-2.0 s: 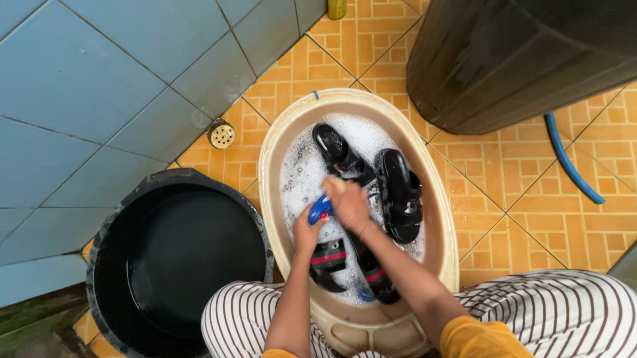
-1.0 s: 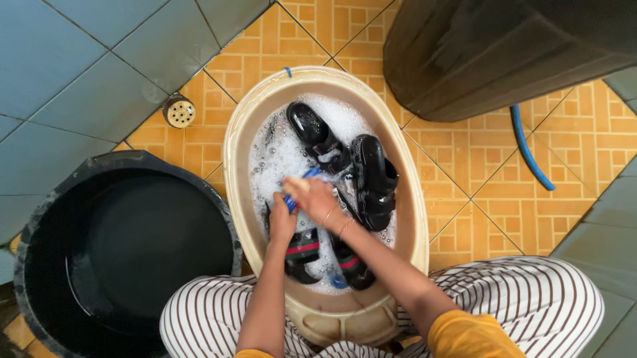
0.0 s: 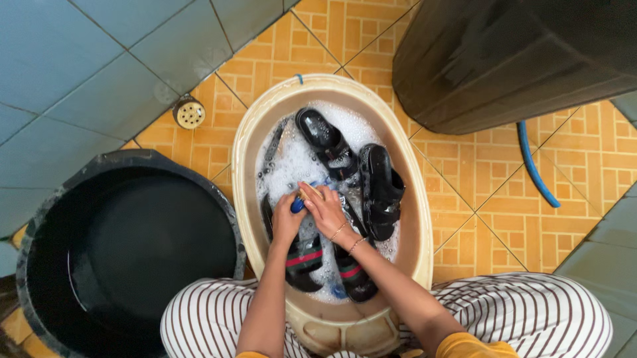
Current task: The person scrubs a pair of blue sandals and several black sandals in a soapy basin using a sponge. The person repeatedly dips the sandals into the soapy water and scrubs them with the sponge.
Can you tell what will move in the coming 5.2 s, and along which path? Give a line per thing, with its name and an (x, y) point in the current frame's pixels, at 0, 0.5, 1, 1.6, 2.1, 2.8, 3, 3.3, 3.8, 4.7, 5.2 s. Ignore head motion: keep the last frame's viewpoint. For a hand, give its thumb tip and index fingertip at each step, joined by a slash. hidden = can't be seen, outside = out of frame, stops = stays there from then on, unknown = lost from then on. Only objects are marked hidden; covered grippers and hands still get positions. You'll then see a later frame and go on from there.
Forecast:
small blue sandal: (306, 198) (293, 200) (298, 192) (302, 195) (302, 195) (305, 193) (302, 203) (300, 194) (290, 194) (286, 180) (291, 186)
tan scrubbing sponge: (312, 190) (303, 185) (317, 171) (318, 175) (322, 174) (326, 171) (307, 184) (322, 164) (300, 160) (307, 175) (309, 168)
left hand: (308, 206)/(299, 190) (304, 205)/(292, 188) (301, 201)/(291, 184) (304, 204)/(296, 184) (295, 206)/(293, 178) (308, 197)/(298, 186) (305, 190)/(299, 179) (305, 195)/(294, 182) (294, 194)/(287, 182) (287, 183)/(279, 170) (291, 190)/(283, 172)
right hand: (309, 203)/(302, 184) (307, 198)/(299, 181) (314, 182)/(305, 167) (315, 181)/(311, 164) (327, 192)/(327, 184) (321, 183)/(317, 165) (306, 200)/(297, 186) (316, 178)/(312, 160) (302, 174)/(295, 157) (300, 182)/(300, 160) (300, 180)/(300, 161)

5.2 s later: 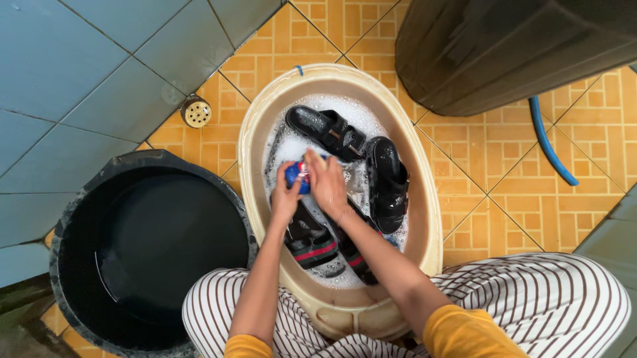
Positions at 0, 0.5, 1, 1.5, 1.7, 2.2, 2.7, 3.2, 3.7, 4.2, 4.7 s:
small blue sandal: (300, 177) (307, 179) (307, 179) (309, 177) (315, 169) (305, 172) (307, 176) (309, 178) (312, 178) (321, 168) (316, 173)
tan scrubbing sponge: (315, 158) (330, 160) (314, 178) (318, 167) (305, 183) (346, 178) (333, 161) (332, 163) (343, 173) (317, 179) (339, 162)
left hand: (299, 181)/(290, 164) (306, 187)/(293, 170) (297, 180)/(292, 179) (299, 182)/(294, 179) (292, 184)/(291, 175) (282, 179)/(290, 177) (295, 185)/(294, 180) (299, 187)/(300, 179) (313, 185)/(299, 175) (312, 191)/(301, 170) (307, 180)/(309, 175)
right hand: (307, 170)/(305, 151) (328, 169)/(327, 153) (311, 185)/(308, 166) (314, 182)/(307, 162) (299, 198)/(288, 179) (342, 173)/(344, 163) (323, 173)/(317, 156) (327, 172)/(320, 158) (341, 179)/(340, 164) (320, 193)/(314, 177) (334, 174)/(335, 156)

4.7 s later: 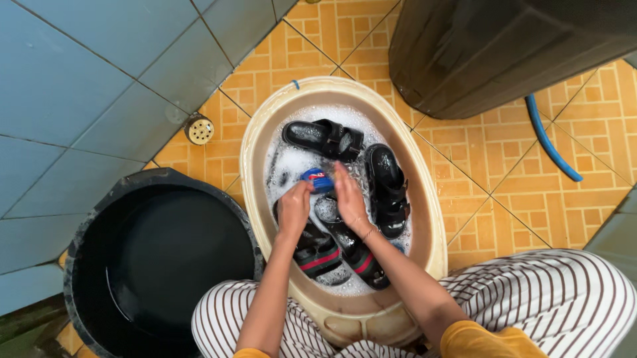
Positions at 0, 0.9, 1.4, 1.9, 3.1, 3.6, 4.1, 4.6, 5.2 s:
small blue sandal: (317, 181) (313, 181) (304, 193) (312, 182) (303, 192) (309, 177) (301, 178) (303, 181) (300, 192)
tan scrubbing sponge: (339, 169) (331, 170) (312, 178) (329, 162) (304, 177) (342, 175) (306, 185) (334, 173) (310, 174)
left hand: (309, 188)/(310, 183) (318, 191)/(312, 171) (316, 190)/(307, 178) (317, 189)/(307, 174) (317, 191)/(300, 171) (304, 197)/(302, 181) (298, 194)/(285, 185) (301, 200)/(282, 186) (308, 205)/(296, 178)
right hand: (335, 181)/(335, 163) (323, 179)/(331, 165) (310, 188)/(322, 163) (321, 176)/(329, 159) (302, 188)/(309, 165) (338, 176)/(343, 175) (304, 196)/(310, 175) (330, 182)/(341, 167) (306, 181)/(312, 165)

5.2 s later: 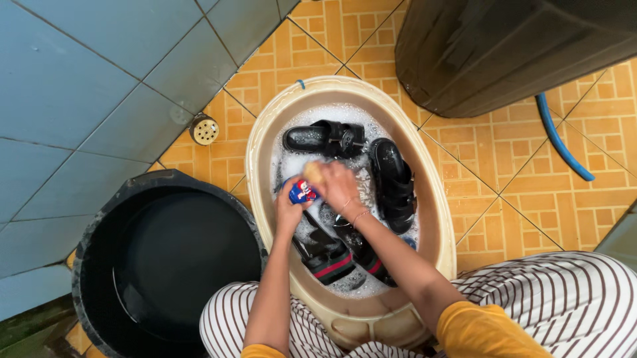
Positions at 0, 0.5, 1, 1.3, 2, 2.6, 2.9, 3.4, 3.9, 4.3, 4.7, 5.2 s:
small blue sandal: (304, 191) (308, 186) (306, 179) (311, 185) (308, 184) (317, 181) (307, 185) (302, 178) (308, 192) (304, 193) (308, 199) (304, 183)
tan scrubbing sponge: (314, 173) (321, 161) (346, 178) (336, 166) (329, 163) (338, 166) (343, 176) (307, 186) (311, 177) (309, 185) (304, 179) (344, 177)
left hand: (312, 204)/(300, 177) (312, 203)/(304, 175) (305, 189)/(295, 176) (310, 202)/(298, 177) (307, 197)/(296, 186) (319, 206)/(299, 180) (313, 192)/(300, 180) (300, 191)/(297, 172) (308, 188)/(303, 175) (302, 188)/(302, 176) (301, 186)/(299, 171) (299, 185)/(290, 166)
right hand: (310, 179)/(316, 163) (317, 169)/(324, 153) (342, 183)/(349, 175) (336, 171)/(335, 162) (320, 176)/(328, 162) (341, 164)/(329, 168) (340, 182)/(342, 180) (315, 198)/(313, 175) (318, 185)/(314, 165) (317, 191)/(310, 168) (311, 187)/(306, 162) (338, 178)/(343, 173)

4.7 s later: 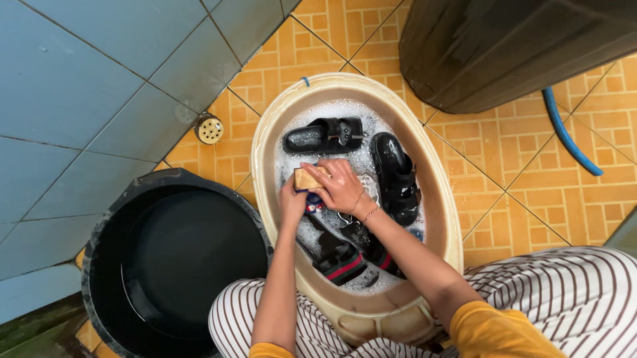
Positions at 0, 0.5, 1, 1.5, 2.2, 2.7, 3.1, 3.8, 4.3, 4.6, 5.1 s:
small blue sandal: (313, 199) (309, 182) (302, 182) (298, 180) (299, 176) (294, 177) (295, 179) (298, 181) (301, 180) (303, 179) (297, 173)
tan scrubbing sponge: (309, 178) (349, 176) (330, 171) (331, 172) (349, 178) (309, 190) (309, 201) (346, 181) (321, 165) (321, 170) (331, 187)
left hand: (305, 185)/(303, 171) (303, 185)/(295, 166) (295, 183)/(286, 167) (290, 179)/(281, 164) (292, 178)/(270, 164) (287, 182)/(269, 159) (288, 182)/(274, 170) (290, 179)/(270, 167) (297, 180)/(282, 168) (297, 178)/(280, 160) (290, 174)/(271, 155)
right hand: (315, 187)/(310, 161) (342, 177)/(347, 172) (325, 178)/(332, 158) (327, 182)/(335, 160) (342, 174)/(340, 167) (309, 203)/(305, 173) (310, 217)/(300, 192) (347, 191)/(347, 182) (320, 181)/(311, 159) (322, 185)/(312, 165) (329, 203)/(323, 183)

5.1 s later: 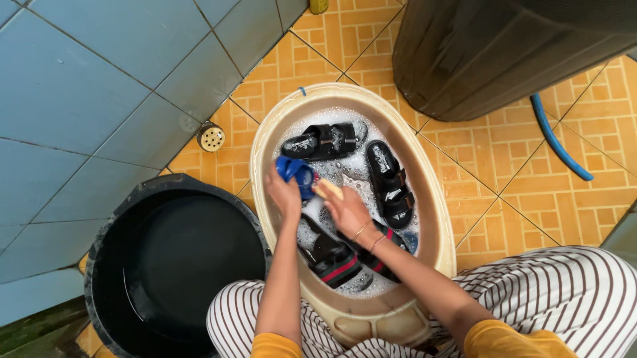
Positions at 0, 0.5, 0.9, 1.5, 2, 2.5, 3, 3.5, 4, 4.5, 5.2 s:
small blue sandal: (298, 177) (306, 184) (301, 191) (312, 204) (312, 196) (307, 210) (314, 206) (305, 205) (302, 211) (304, 207) (296, 201)
tan scrubbing sponge: (329, 190) (323, 166) (302, 182) (326, 172) (326, 158) (308, 178) (328, 163) (314, 171) (310, 186) (306, 175) (333, 137)
left hand: (291, 177)/(272, 159) (306, 180)/(285, 164) (296, 186)/(290, 164) (306, 184)/(298, 177) (306, 185)/(293, 176) (306, 190)/(305, 174) (308, 197)/(303, 174) (300, 190)/(301, 176) (301, 199)/(306, 183) (302, 196)/(307, 184) (293, 195)/(299, 179)
right hand: (328, 205)/(321, 185) (325, 179)/(328, 164) (315, 187)/(318, 165) (331, 182)/(334, 168) (326, 171)/(329, 157) (313, 186)/(301, 172) (329, 178)/(320, 163) (321, 188)/(312, 172) (333, 183)/(304, 189) (326, 182)/(298, 185) (339, 155)/(314, 150)

